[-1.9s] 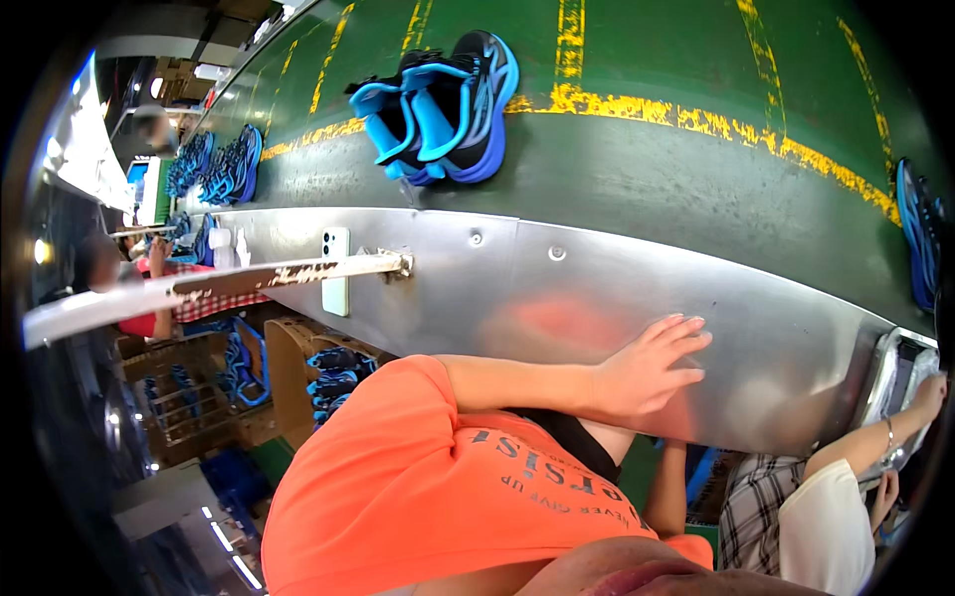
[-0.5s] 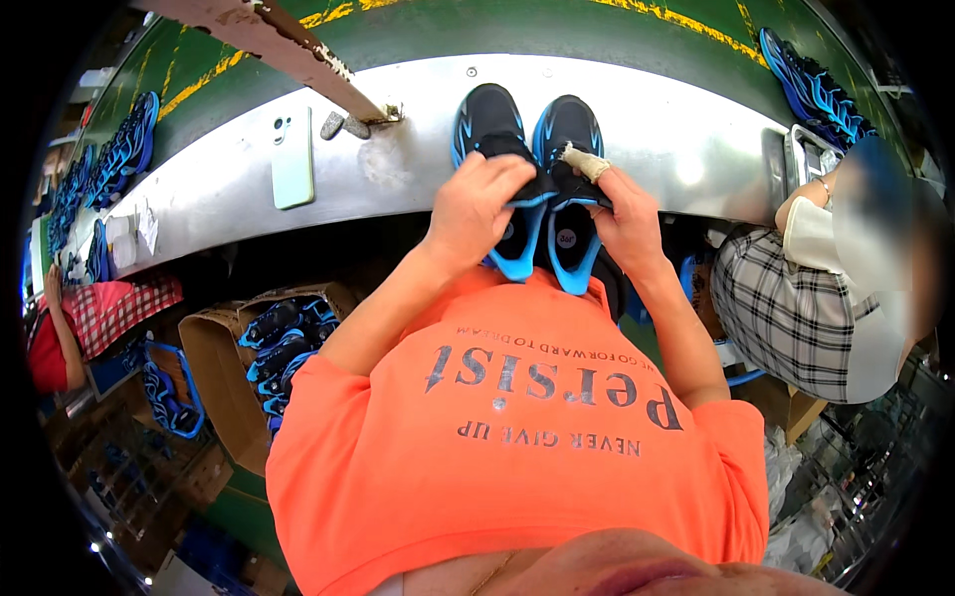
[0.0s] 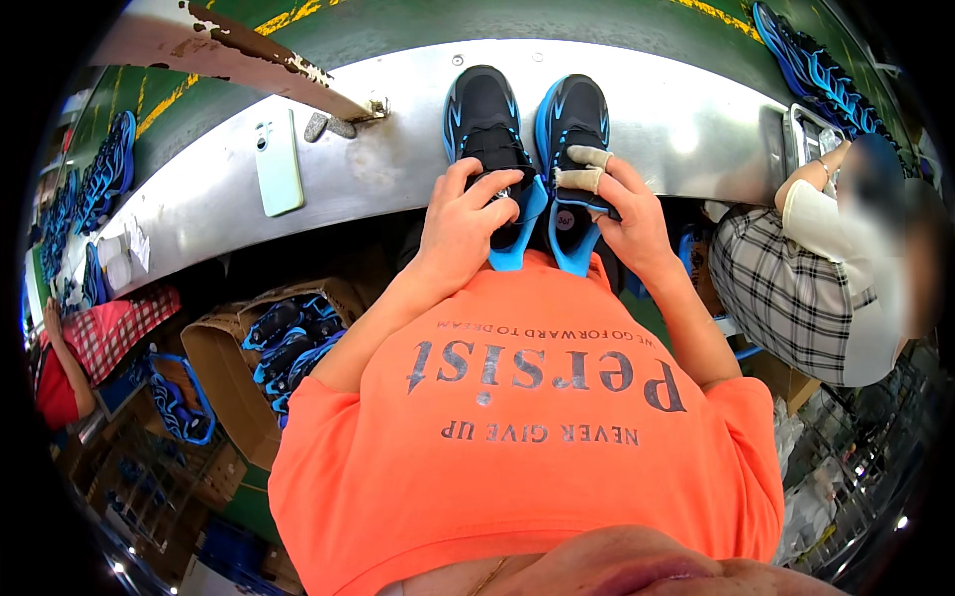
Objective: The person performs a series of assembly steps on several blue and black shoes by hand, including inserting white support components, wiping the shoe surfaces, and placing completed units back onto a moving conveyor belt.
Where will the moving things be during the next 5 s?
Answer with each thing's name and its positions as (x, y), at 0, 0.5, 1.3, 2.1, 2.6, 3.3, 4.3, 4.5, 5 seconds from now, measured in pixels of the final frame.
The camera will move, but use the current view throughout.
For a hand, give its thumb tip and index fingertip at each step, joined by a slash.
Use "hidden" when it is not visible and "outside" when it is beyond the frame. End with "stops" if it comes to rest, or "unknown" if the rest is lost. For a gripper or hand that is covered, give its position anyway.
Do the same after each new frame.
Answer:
black and blue sneaker, left foot: (491, 152) (497, 138) (518, 110) (517, 120) (522, 128) (514, 133) (532, 135) (572, 130) (572, 130)
black and blue sneaker, right foot: (575, 161) (578, 158) (577, 143) (595, 157) (589, 165) (581, 160) (575, 162) (589, 160) (596, 155)
left hand: (488, 212)/(513, 205) (497, 197)/(535, 161) (509, 184)/(548, 137) (499, 187)/(536, 145) (521, 177)/(522, 142) (514, 178)/(517, 154) (500, 171)/(530, 141) (555, 213)/(563, 207) (597, 205)/(602, 205)
right hand: (593, 210)/(565, 175) (595, 198)/(572, 156) (590, 169)/(588, 113) (624, 201)/(602, 173) (582, 228)/(578, 181) (581, 193)/(567, 168) (582, 185)/(576, 157) (591, 194)/(586, 161) (599, 191)/(591, 160)

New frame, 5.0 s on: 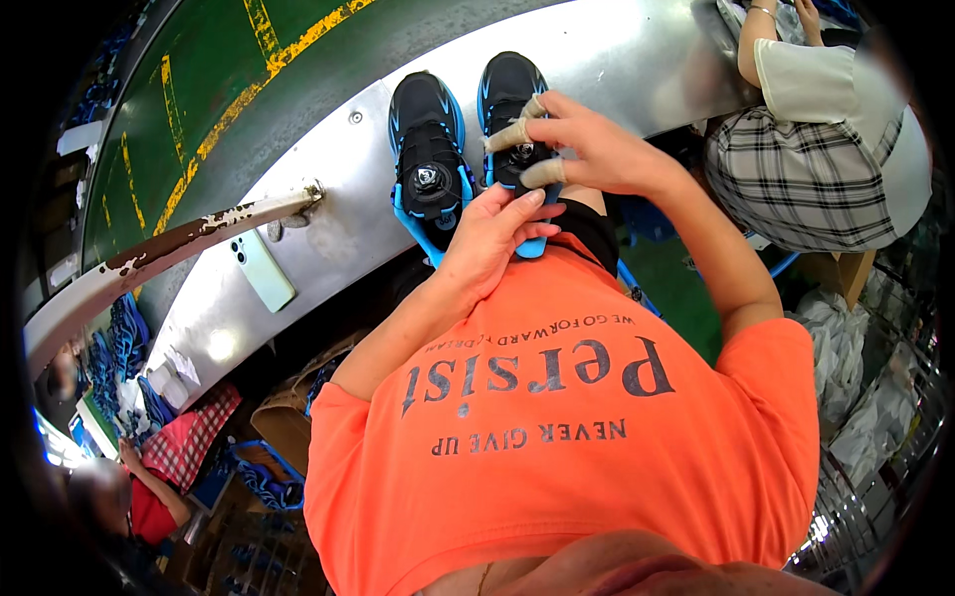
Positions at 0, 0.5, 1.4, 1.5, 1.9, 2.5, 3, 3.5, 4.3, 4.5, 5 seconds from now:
black and blue sneaker, left foot: (428, 156) (428, 156) (428, 156) (428, 156) (428, 156) (428, 156) (428, 156) (428, 156) (428, 156) (472, 147) (469, 151)
black and blue sneaker, right foot: (516, 137) (517, 136) (525, 140) (525, 140) (526, 140) (536, 133) (542, 126) (547, 120) (544, 125) (542, 135) (542, 135)
left hand: (536, 187)/(547, 182) (538, 184)/(551, 177) (520, 206)/(531, 216) (509, 164)/(496, 160) (561, 172)/(547, 155) (536, 195)/(544, 196) (544, 173)/(557, 173) (546, 166)/(560, 165) (571, 200)/(570, 192) (475, 145)/(456, 119) (486, 179)/(481, 127)
right hand: (529, 174)/(506, 147) (532, 169)/(515, 143) (573, 119)/(572, 86) (553, 162)/(544, 100) (522, 178)/(511, 120) (544, 171)/(525, 138) (560, 152)/(534, 124) (554, 144)/(543, 117) (547, 153)/(536, 127) (509, 87)/(495, 52) (423, 109)/(409, 84)

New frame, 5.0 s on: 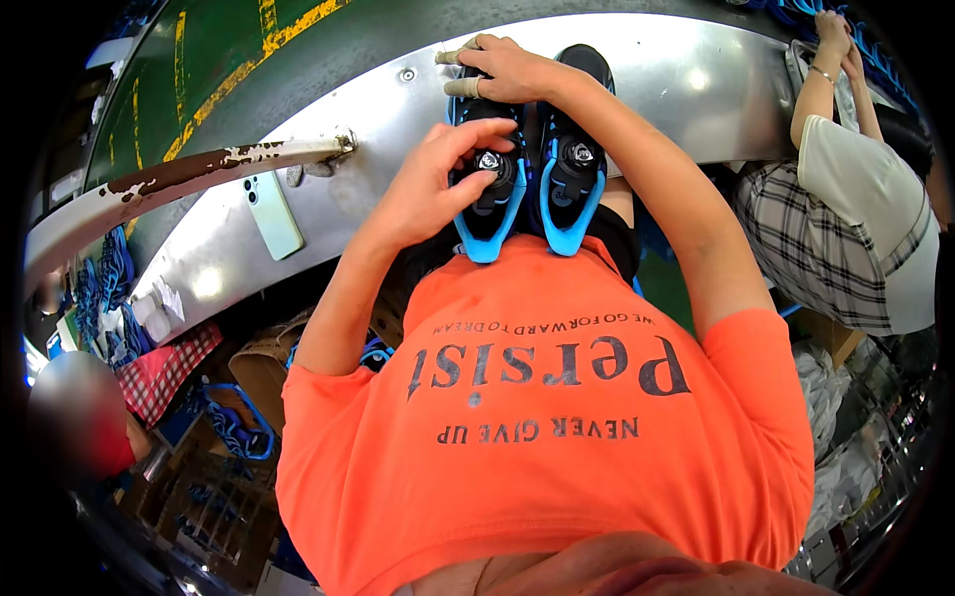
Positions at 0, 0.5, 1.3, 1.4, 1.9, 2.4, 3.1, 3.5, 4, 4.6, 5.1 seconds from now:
black and blue sneaker, left foot: (488, 149) (484, 145) (475, 133) (472, 134) (469, 137) (465, 153) (413, 188) (406, 205) (457, 198) (289, 24) (230, 72)
black and blue sneaker, right foot: (576, 146) (576, 146) (576, 146) (576, 146) (576, 146) (576, 146) (576, 146) (576, 146) (552, 151) outside outside
left hand: (499, 181)/(506, 125) (490, 183)/(504, 132) (496, 175)/(489, 126) (479, 177)/(499, 134) (496, 176)/(465, 155) (476, 189)/(486, 164) (451, 205)/(467, 191) (457, 208)/(475, 188) (563, 263)/(554, 216) (379, 6)/(356, 3) (434, 113)/(436, 104)
right hand: (450, 86)/(441, 57) (452, 82)/(441, 58) (451, 80)/(441, 58) (447, 81)/(438, 59) (446, 85)/(437, 62) (448, 86)/(435, 64) (466, 181)/(446, 160) (460, 186)/(448, 165) (567, 101)/(553, 89) (637, 28)/(632, 10) outside

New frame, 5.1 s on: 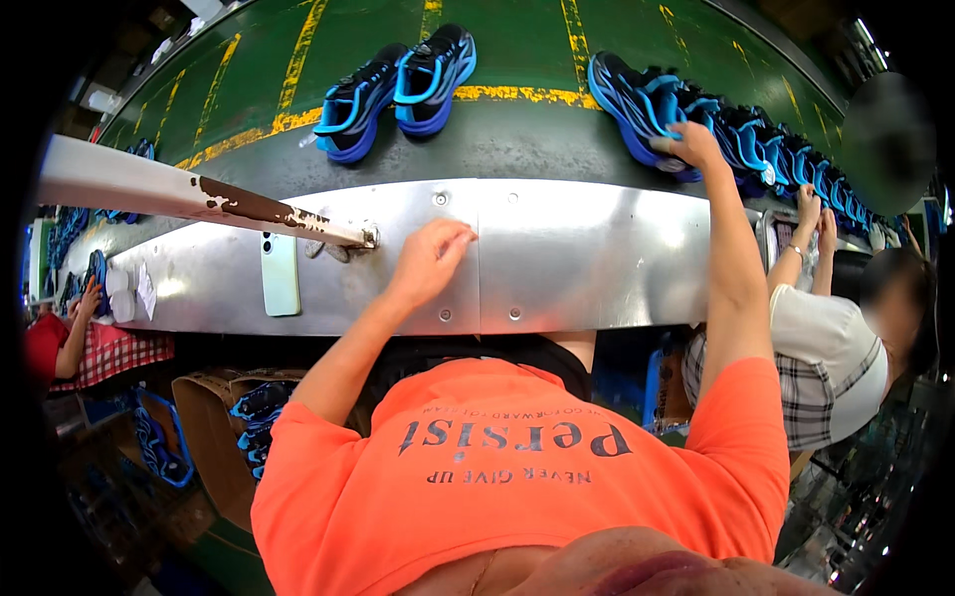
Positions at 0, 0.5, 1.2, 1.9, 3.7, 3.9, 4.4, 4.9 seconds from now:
black and blue sneaker, left foot: (624, 101) (463, 271) (450, 282) stops
black and blue sneaker, right foot: (668, 122) (534, 295) stops
left hand: (466, 241)/(468, 233) (458, 283)/(459, 238) (436, 329)/(467, 319) (479, 296)/(476, 278) (465, 301)/(481, 264) (457, 289)/(465, 250) (467, 294)/(469, 259) (469, 296)/(467, 265)
right hand: (651, 144)/(667, 129) (505, 396)/(499, 364) (538, 340)/(524, 307) (527, 314)/(519, 279) (536, 317)/(531, 286) (536, 319)/(530, 289) (533, 320)/(530, 290) (527, 324)/(527, 295)

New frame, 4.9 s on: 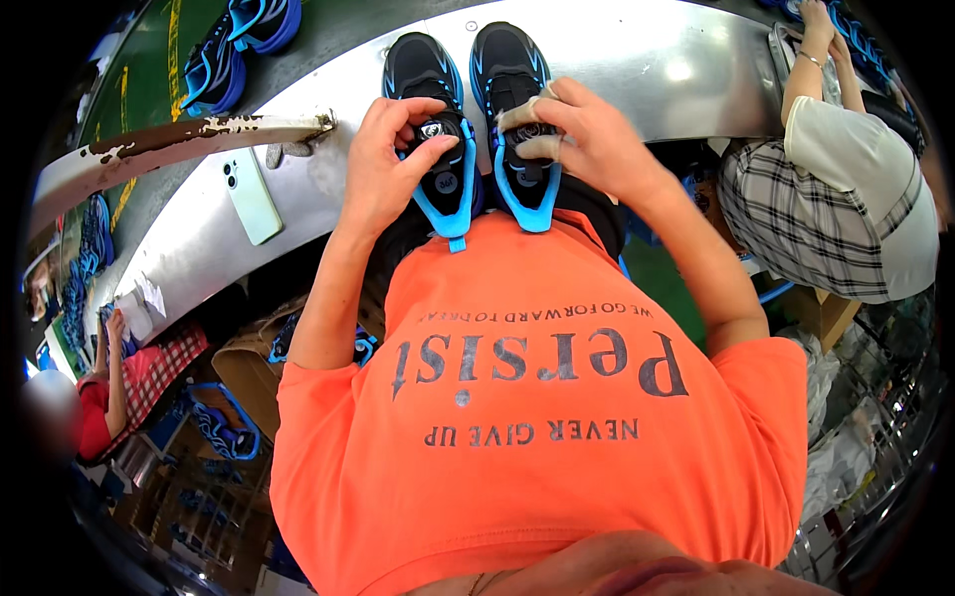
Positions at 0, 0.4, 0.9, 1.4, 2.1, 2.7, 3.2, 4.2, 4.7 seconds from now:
black and blue sneaker, left foot: (431, 131) (429, 111) (429, 111) (429, 111) (436, 131) (426, 124) (415, 127) (414, 124) (424, 103)
left hand: (447, 143)/(437, 111) (505, 143)/(483, 136) (532, 149)/(522, 119) (508, 203)/(506, 202) (452, 151)/(458, 107) (432, 134)/(434, 85) (399, 147)/(410, 162) (418, 181)/(429, 180) (514, 178)/(521, 160)
right hand: (523, 158)/(515, 125) (568, 129)/(563, 76) (520, 163)/(519, 105) (521, 156)/(511, 123) (540, 107)/(528, 82) (462, 111)/(444, 96) (441, 131)/(429, 96) (439, 146)/(424, 123) (486, 64)/(474, 44)

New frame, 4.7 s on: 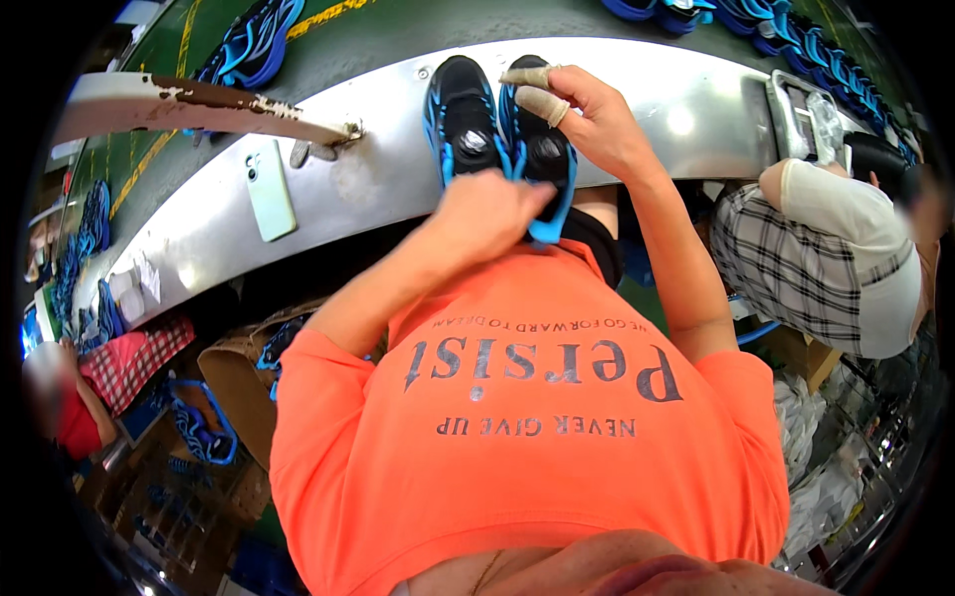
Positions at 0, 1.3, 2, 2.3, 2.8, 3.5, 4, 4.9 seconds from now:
black and blue sneaker, left foot: (464, 127) (328, 23) stops
black and blue sneaker, right foot: (539, 143) (400, 13) stops
black and blue sneaker, left foot: (633, 7) (454, 126) (463, 145) (464, 144) (467, 147) (469, 154) stops
black and blue sneaker, right foot: (680, 13) (680, 13) (539, 147) (539, 147) (538, 149) (541, 156) stops
left hand: (530, 206)/(537, 191) (443, 147)/(427, 101) (473, 191)/(489, 176) (468, 189)/(494, 163) (462, 186)/(485, 156) (488, 176)/(482, 160) (496, 183)/(482, 159) (474, 180)/(489, 148)
right hand: (521, 98)/(510, 78) (567, 206)/(542, 170) (564, 184)/(533, 155) (565, 178)/(529, 157) (553, 194)/(530, 163) (544, 177)/(541, 157) (536, 195)/(528, 178) (554, 192)/(536, 160)

